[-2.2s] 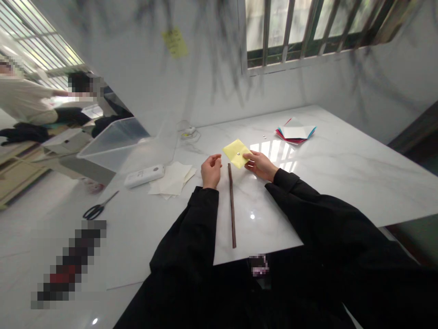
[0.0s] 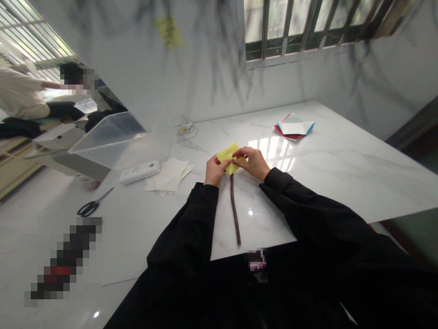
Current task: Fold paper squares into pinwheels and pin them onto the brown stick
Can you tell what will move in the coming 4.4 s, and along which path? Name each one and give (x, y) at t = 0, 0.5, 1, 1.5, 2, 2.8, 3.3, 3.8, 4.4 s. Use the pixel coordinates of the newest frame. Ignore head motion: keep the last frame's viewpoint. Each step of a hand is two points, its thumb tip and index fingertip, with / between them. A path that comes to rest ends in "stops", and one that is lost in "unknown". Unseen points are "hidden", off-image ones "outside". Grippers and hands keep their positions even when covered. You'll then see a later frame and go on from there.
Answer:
yellow paper square: (229, 156) (229, 157) (229, 157) (223, 155) (221, 153) (217, 153) (217, 153) (225, 153) (233, 154)
left hand: (234, 158)/(228, 154) (235, 158)/(229, 153) (235, 158)/(229, 153) (224, 157)/(219, 152) (219, 155)/(215, 151) (215, 155)/(211, 151) (215, 155)/(212, 151) (215, 149)/(217, 151) (228, 159)/(225, 156)
right hand: (233, 161)/(234, 158) (234, 161)/(232, 160) (233, 162)/(233, 162) (241, 164)/(240, 164) (242, 165)/(240, 166) (241, 168)/(241, 167) (252, 153)/(249, 152) (251, 144)/(250, 141) (241, 152)/(241, 156)

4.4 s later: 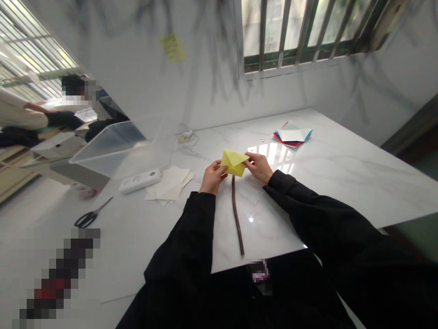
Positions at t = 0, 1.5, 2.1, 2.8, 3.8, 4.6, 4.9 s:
yellow paper square: (234, 162) (237, 162) (227, 161) (225, 161) (228, 161) (230, 165) (223, 162)
left hand: (230, 166)/(227, 163) (230, 169)/(223, 154) (212, 157)/(215, 164) (207, 155)/(213, 161) (212, 155)/(213, 168) (218, 161)/(224, 159) (209, 159)/(213, 156)
right hand: (242, 159)/(242, 164) (249, 153)/(254, 153) (245, 158)/(244, 157) (239, 161)/(237, 151) (238, 165)/(236, 161) (241, 163)/(238, 156) (240, 163)/(237, 155)

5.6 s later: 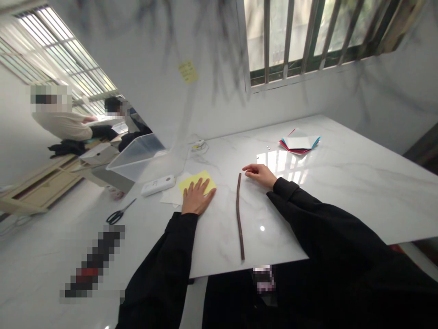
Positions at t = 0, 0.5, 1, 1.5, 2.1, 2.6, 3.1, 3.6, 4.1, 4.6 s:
yellow paper square: (196, 185) (181, 187) (176, 191) stops
white paper square: (300, 143) (300, 143) (300, 143) (300, 143) (298, 140) (297, 139) (280, 135) (229, 169) (236, 171) (234, 171)
left hand: (213, 190)/(208, 180) (199, 185)/(191, 182) (202, 175)/(200, 173) (217, 169)/(214, 181) (213, 169)/(211, 181) (212, 169)/(212, 179) (218, 166)/(220, 175) (228, 168)/(222, 161) (233, 172)/(232, 164) (230, 172)/(221, 161)
right hand: (246, 174)/(243, 171) (247, 176)/(242, 174) (246, 176)/(241, 175) (255, 163)/(251, 163) (301, 148)/(299, 148) (305, 140)/(303, 140) (295, 137)/(290, 136) (232, 183)/(226, 184) (246, 167)/(253, 165) (246, 167)/(252, 173)

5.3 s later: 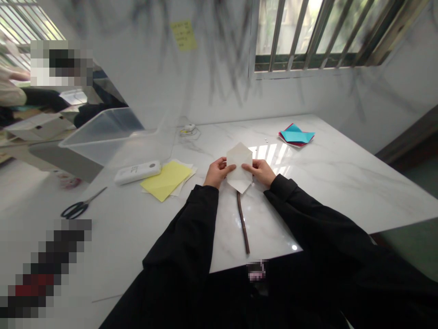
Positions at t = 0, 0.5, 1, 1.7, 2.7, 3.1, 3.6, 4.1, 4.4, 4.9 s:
white paper square: (240, 167) (241, 168) (242, 171) (241, 170) (241, 168) (241, 168) (251, 156) (252, 156) (248, 156) (244, 157)
left hand: (237, 166)/(233, 161) (239, 168)/(236, 160) (240, 169)/(237, 160) (242, 168)/(238, 161) (238, 164)/(234, 163) (238, 163)/(234, 163) (241, 168)/(239, 159) (243, 165)/(241, 163) (244, 167)/(240, 166) (242, 167)/(226, 147)
right hand: (243, 166)/(241, 168) (242, 166)/(241, 167) (242, 167)/(242, 168) (241, 167)/(241, 169) (242, 167)/(241, 167) (242, 167)/(241, 168) (251, 155)/(252, 156) (248, 158)/(248, 159) (245, 161)/(245, 163) (244, 160)/(245, 168)

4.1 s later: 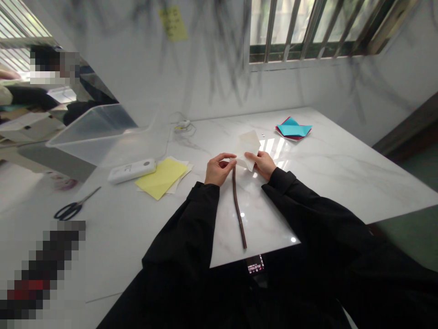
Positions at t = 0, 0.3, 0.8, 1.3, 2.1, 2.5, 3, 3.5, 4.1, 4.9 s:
white paper square: (247, 151) (243, 152) (239, 153) (236, 155) (226, 151) (224, 150) (230, 153) (233, 155) (234, 156) (245, 147)
left hand: (239, 161)/(237, 159) (240, 163)/(236, 162) (238, 163)/(221, 143) (238, 161)/(234, 159) (228, 155)/(225, 155) (229, 156)/(225, 155) (232, 156)/(230, 157) (230, 156)/(229, 157) (234, 159)/(232, 158) (234, 158)/(230, 161)
right hand: (244, 154)/(245, 155) (241, 157)/(241, 159) (240, 156)/(241, 164) (238, 159)/(242, 168) (236, 164)/(241, 172) (237, 164)/(239, 170) (236, 165)/(240, 170) (236, 167)/(236, 168) (236, 166)/(236, 168) (244, 154)/(244, 157)

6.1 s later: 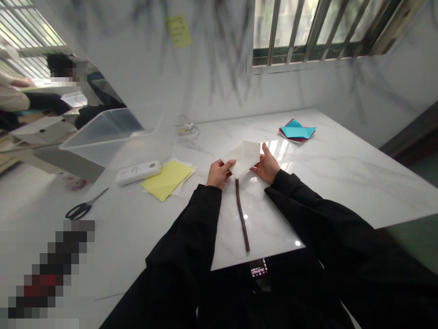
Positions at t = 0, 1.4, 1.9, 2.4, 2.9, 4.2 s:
white paper square: (243, 158) (241, 157) (240, 158) (238, 160) (239, 160) (229, 157)
right hand: (261, 142)/(245, 154) (243, 160)/(242, 161) (242, 161)/(242, 162) (242, 160)/(239, 163) (243, 161)/(240, 162) (263, 154)/(263, 152)

